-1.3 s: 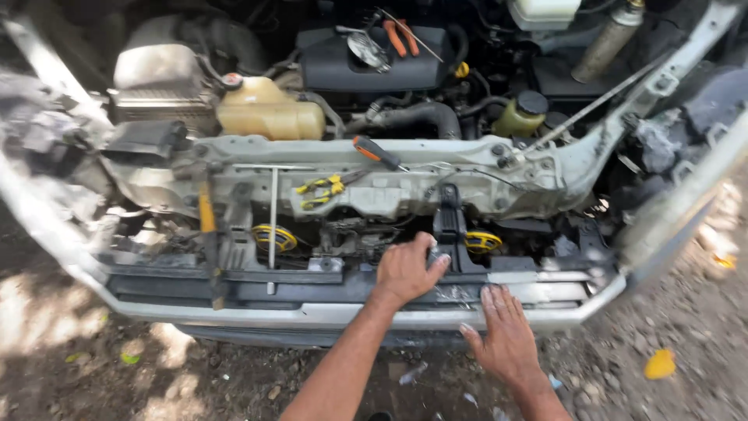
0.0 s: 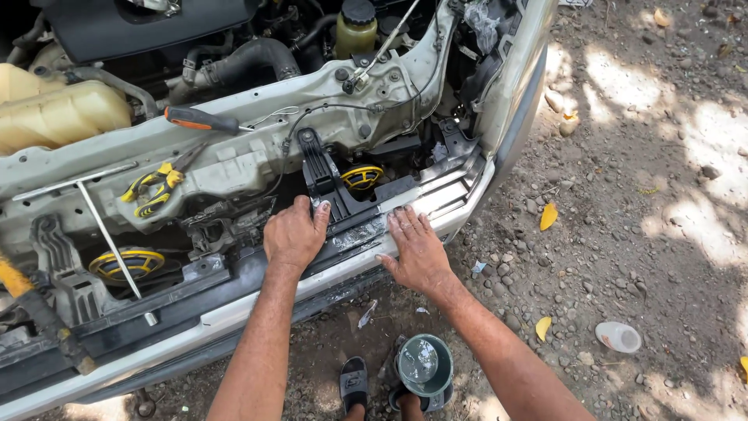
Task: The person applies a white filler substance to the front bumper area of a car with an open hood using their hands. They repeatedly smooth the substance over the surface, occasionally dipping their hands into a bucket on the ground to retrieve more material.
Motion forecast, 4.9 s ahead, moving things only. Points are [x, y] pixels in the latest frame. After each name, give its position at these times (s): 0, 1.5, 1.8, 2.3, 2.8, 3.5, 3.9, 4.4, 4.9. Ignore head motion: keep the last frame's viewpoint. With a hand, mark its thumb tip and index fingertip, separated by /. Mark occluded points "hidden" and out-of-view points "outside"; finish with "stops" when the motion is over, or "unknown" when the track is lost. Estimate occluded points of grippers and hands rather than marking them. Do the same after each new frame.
right hand: [379, 255]/[393, 215] [387, 246]/[394, 209] [381, 242]/[387, 204] [380, 242]/[383, 206] [404, 238]/[383, 207] [421, 230]/[401, 197] [426, 222]/[411, 194] [431, 218]/[419, 192] [414, 226]/[415, 194]

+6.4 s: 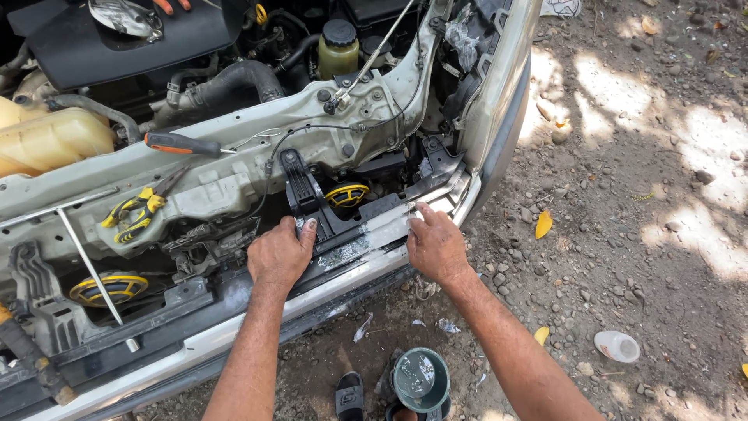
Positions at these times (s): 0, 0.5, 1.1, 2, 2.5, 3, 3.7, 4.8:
small folded piece of sandpaper: [417, 212] [410, 209] [387, 220] hidden hidden [404, 230] [387, 232] [416, 210]
right hand: [413, 231]/[411, 217] [408, 240]/[406, 225] [381, 254]/[383, 239] [372, 228]/[393, 252] [407, 208]/[424, 228] [389, 253]/[402, 230] [387, 237]/[386, 228] [402, 224]/[427, 216]

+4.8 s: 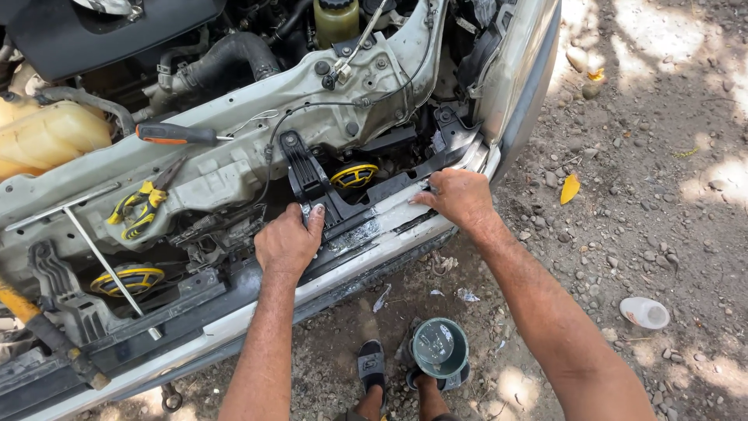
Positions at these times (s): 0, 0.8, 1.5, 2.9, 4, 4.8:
small folded piece of sandpaper: [428, 187] [405, 211] [381, 220] [418, 198] [383, 216] [404, 204]
right hand: [413, 204]/[440, 193] [409, 216]/[403, 206] [379, 225]/[376, 214] [421, 197]/[408, 201] [395, 258]/[385, 215] [424, 243]/[406, 202]

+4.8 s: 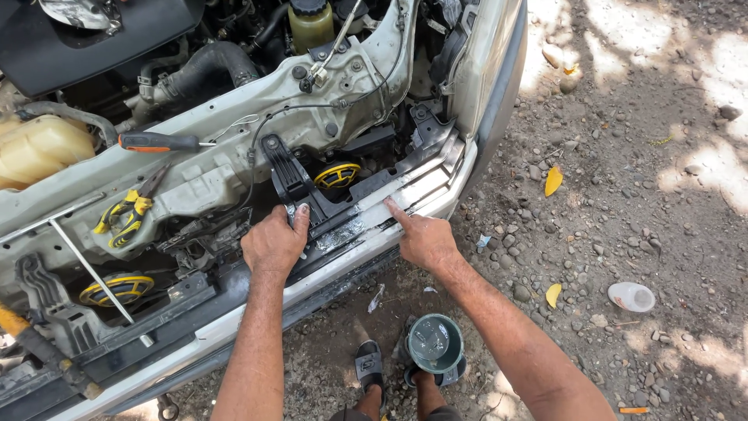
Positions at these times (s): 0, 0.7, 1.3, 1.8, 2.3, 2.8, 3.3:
small folded piece of sandpaper: [387, 201] [397, 197] [399, 195] stops
left hand: [305, 208]/[286, 221] [305, 208]/[285, 221] [305, 208]/[284, 219] [303, 208]/[284, 220] [286, 199]/[278, 215] [293, 198]/[280, 220] [295, 196]/[279, 219]
right hand: [408, 238]/[388, 200] [416, 231]/[398, 197] [422, 230]/[399, 196] [424, 225]/[402, 194] [419, 220]/[405, 187] [421, 218]/[406, 185] [419, 221]/[398, 188]

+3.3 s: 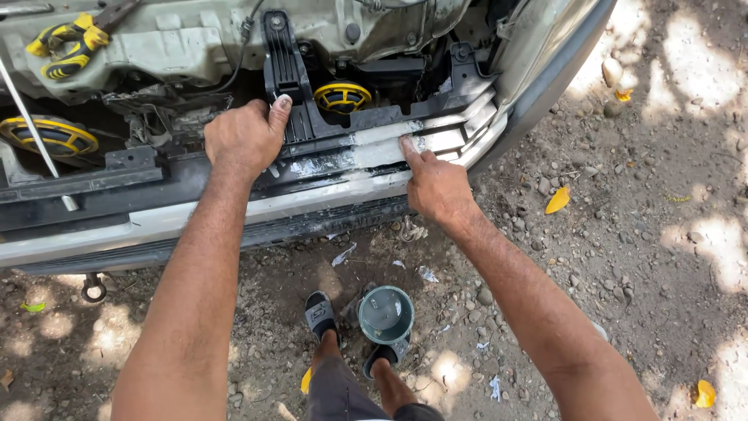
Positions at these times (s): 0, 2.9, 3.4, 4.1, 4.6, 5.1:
small folded piece of sandpaper: [411, 143] hidden hidden [424, 168] [419, 162] [401, 177]
right hand: [417, 180]/[408, 135] [404, 182]/[396, 145] [416, 183]/[418, 137] [430, 172]/[417, 171] [419, 162]/[411, 171] [399, 171]/[390, 177]

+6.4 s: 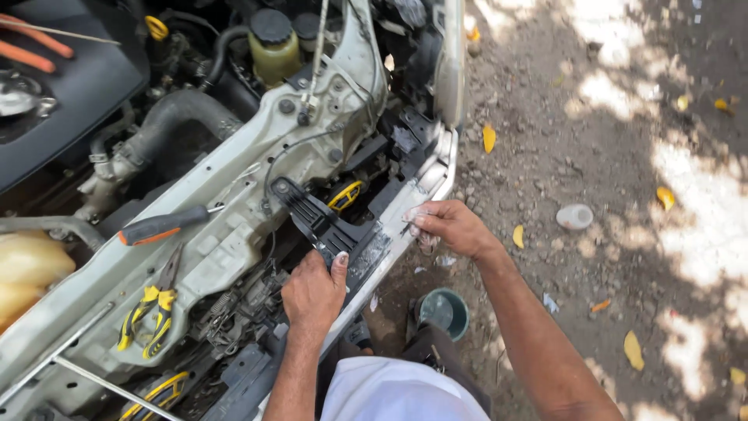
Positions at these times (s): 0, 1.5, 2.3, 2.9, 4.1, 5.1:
small folded piece of sandpaper: [413, 215] hidden [394, 237] [363, 176] hidden [440, 210]
left hand: [345, 255]/[320, 268] [390, 312]/[383, 312] [390, 272]/[383, 274] [426, 265]/[425, 268] [454, 249]/[450, 248] [440, 211]/[422, 216]
right hand: [414, 221]/[405, 223] [398, 221]/[403, 221] [397, 239]/[390, 236] [372, 163]/[363, 172] [349, 167]/[353, 179] [460, 195]/[454, 214]

